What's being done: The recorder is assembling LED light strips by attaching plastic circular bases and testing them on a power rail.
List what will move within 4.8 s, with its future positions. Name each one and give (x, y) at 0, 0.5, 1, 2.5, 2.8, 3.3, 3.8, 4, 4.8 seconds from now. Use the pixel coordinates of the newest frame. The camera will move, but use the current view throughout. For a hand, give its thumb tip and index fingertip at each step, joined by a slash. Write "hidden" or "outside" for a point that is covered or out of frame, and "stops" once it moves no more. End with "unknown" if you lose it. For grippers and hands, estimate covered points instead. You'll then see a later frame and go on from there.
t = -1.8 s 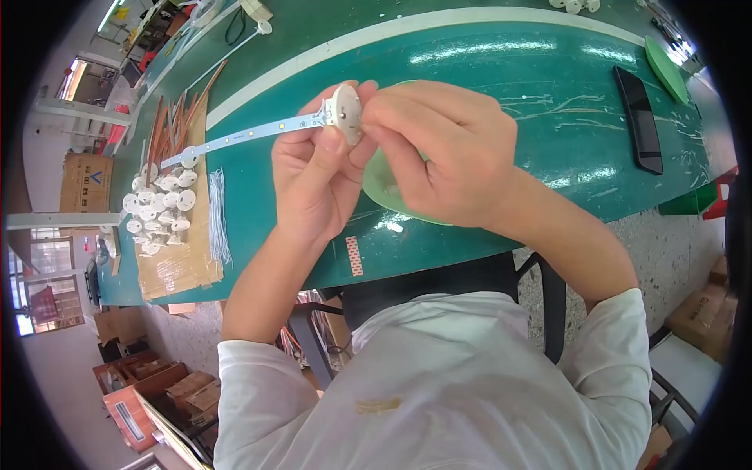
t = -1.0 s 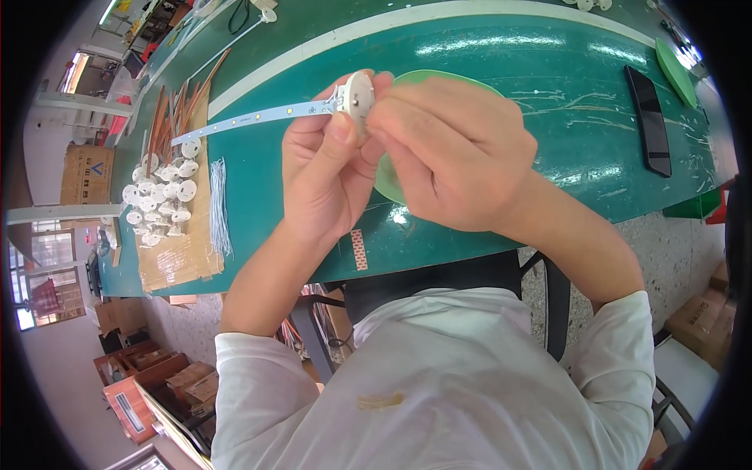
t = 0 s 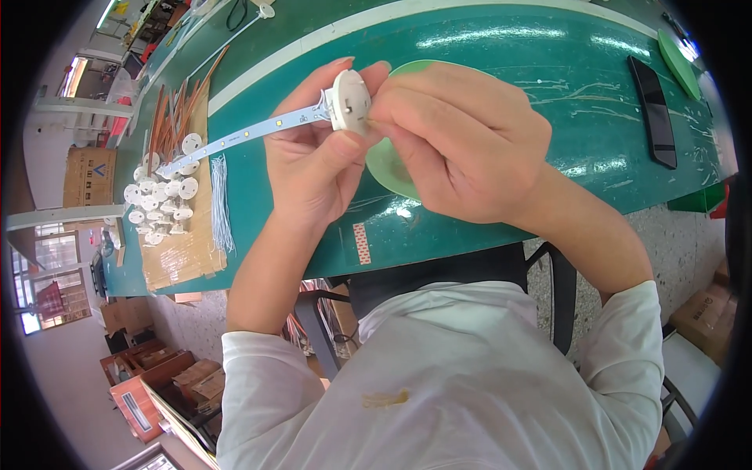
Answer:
LED strip with round white base: (264, 127) (258, 111) (135, 83) hidden hidden hidden hidden hidden hidden
LED strip with round white base: (229, 41) (229, 41) (229, 41) (104, 138) (146, 181) hidden hidden hidden hidden
left hand: (355, 148)/(346, 56) (333, 126)/(335, 45) (179, 113)/(166, 130) (120, 176)/(120, 161) (140, 208)/(145, 192) (150, 69)/(149, 63) outside outside outside
right hand: (401, 117)/(388, 111) (390, 108)/(383, 98) (389, 105)/(387, 95) (388, 171)/(383, 166) (392, 169)/(388, 166) (377, 178)/(382, 174) (383, 189)/(384, 176) (393, 176)/(390, 157) outside

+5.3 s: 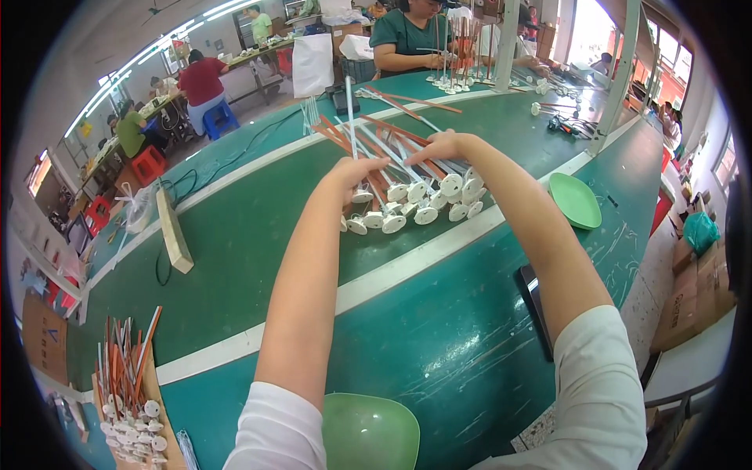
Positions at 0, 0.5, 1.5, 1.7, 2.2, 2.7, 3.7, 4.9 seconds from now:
bundle of white and copper LED strips with round bases: (409, 179) (410, 185) (405, 162) (398, 145) (301, 287) (295, 304) stops
pair of copper-backed LED strips with round bases: hidden hidden hidden hidden (420, 190) (403, 183) (360, 203) hidden
LED strip with round white base: hidden hidden hidden hidden hidden hidden (235, 314) (210, 378)
left hand: (391, 167)/(385, 171) (392, 169)/(388, 174) (406, 142)/(401, 133) (391, 117)/(391, 113) (277, 246)/(289, 252) (228, 273)/(195, 255) (234, 361)/(223, 345) (268, 450)/(293, 421)
right hand: (412, 166)/(433, 148) (420, 139)/(446, 147) (409, 167)/(406, 156) (395, 149)/(388, 133) (277, 278)/(288, 263) (385, 182)/(395, 165) (390, 188)/(392, 179) (290, 440)/(290, 424)

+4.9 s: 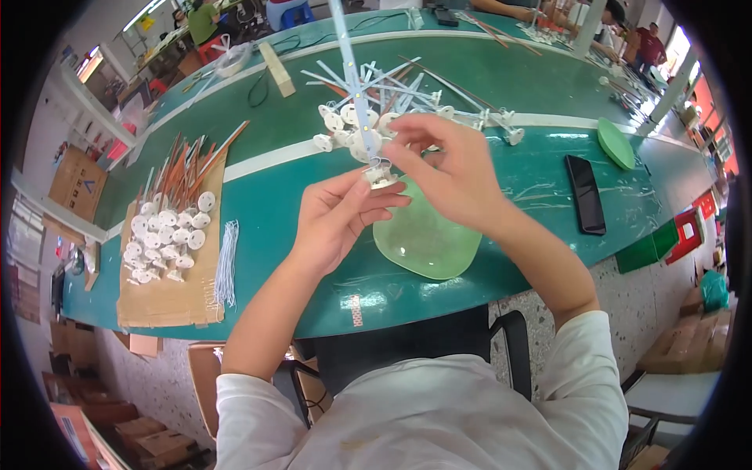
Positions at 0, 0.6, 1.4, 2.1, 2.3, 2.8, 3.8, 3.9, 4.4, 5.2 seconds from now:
LED strip with round white base: (356, 88) (359, 137) (295, 134) (304, 148) (305, 148) (316, 159) (313, 160) (308, 167) (305, 212) (304, 205)
left hand: (363, 176)/(391, 163) (376, 220)/(401, 189) (359, 177)/(356, 149) (382, 200)/(377, 167) (379, 196)/(375, 163) (341, 182)/(359, 160) (337, 183)/(355, 153) (343, 186)/(357, 153) (352, 212)/(357, 157) (364, 198)/(367, 158)
right hand: (394, 160)/(399, 147) (409, 202)/(411, 195) (420, 221)/(412, 208) (422, 246)/(417, 239) (429, 231)/(425, 227) (398, 201)/(392, 187) (399, 186)/(396, 180) (399, 186)/(397, 181) (397, 207)/(396, 199) (398, 200)/(396, 194)

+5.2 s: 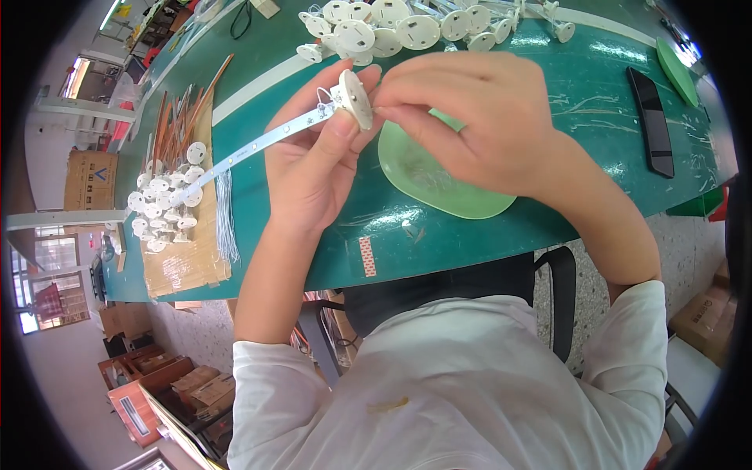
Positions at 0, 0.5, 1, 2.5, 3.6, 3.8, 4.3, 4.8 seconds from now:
LED strip with round white base: (264, 142) (267, 145) (119, 121) hidden hidden hidden hidden hidden
LED strip with round white base: hidden hidden hidden (141, 28) (326, 29) (426, 43) (446, 15) (444, 24)
left hand: (347, 115)/(350, 59) (352, 120)/(350, 64) (127, 142)/(136, 158) (221, 124)/(235, 88) (385, 149)/(404, 118) (413, 217)/(430, 176) (380, 191)/(403, 159) (389, 190)/(407, 158)
right hand: (403, 111)/(395, 103) (395, 115)/(386, 106) (399, 125)/(388, 108) (387, 122)/(384, 93) (401, 131)/(388, 102) (426, 28)/(412, 14) outside/(475, 17) outside

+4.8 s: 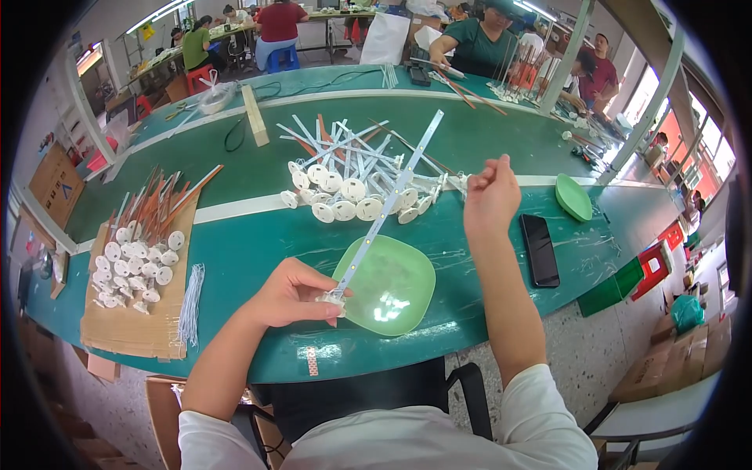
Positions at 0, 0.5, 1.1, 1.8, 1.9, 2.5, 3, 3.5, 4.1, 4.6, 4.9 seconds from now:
LED strip with round white base: (388, 206) (307, 186) (312, 200) (290, 194) (274, 195) (287, 205) (270, 257) (271, 259) (272, 262) (255, 250) (265, 249)
left hand: (336, 313)/(349, 294) (324, 253)/(344, 243) (332, 268)/(352, 247) (317, 247)/(331, 225) (317, 243)/(324, 222) (330, 269)/(338, 240) (326, 271)/(328, 223) (309, 267)/(319, 226) (312, 273)/(321, 228) (325, 275)/(326, 234) (320, 265)/(327, 230)
right hand: (505, 155)/(495, 158) (351, 252)/(352, 234) (357, 265)/(346, 252) (360, 249)/(357, 235) (373, 261)/(368, 247) (377, 287)/(370, 283) (352, 254)/(347, 244) (346, 269)/(345, 259) (345, 269)/(344, 263) (342, 275)/(341, 269) (347, 268)/(342, 263)

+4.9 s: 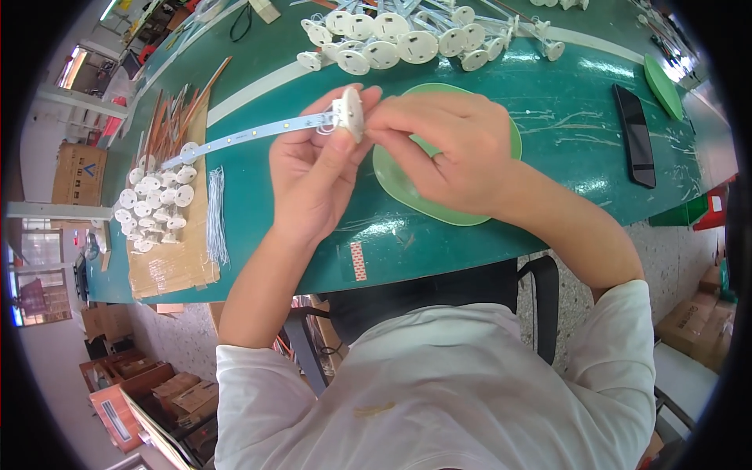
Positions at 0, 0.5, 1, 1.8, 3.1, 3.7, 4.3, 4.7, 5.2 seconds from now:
LED strip with round white base: (259, 132) (147, 106) (126, 156) hidden hidden hidden hidden hidden hidden
LED strip with round white base: hidden hidden hidden outside (343, 18) (324, 29) (255, 74) (282, 67) (257, 73)
left hand: (344, 134)/(352, 83) (175, 88)/(192, 99) (134, 161)/(118, 167) (312, 27)/(309, 25) (372, 142)/(373, 104) (356, 135)/(361, 113) (352, 104)/(337, 67) (382, 138)/(369, 80) (367, 118)/(351, 75)
right hand: (387, 133)/(377, 126) (388, 127)/(377, 110) (391, 122)/(390, 125) (374, 165)/(378, 161) (396, 128)/(387, 111) (400, 128)/(385, 111) (430, 156)/(426, 139) (434, 157)/(431, 148) (429, 139)/(418, 133)

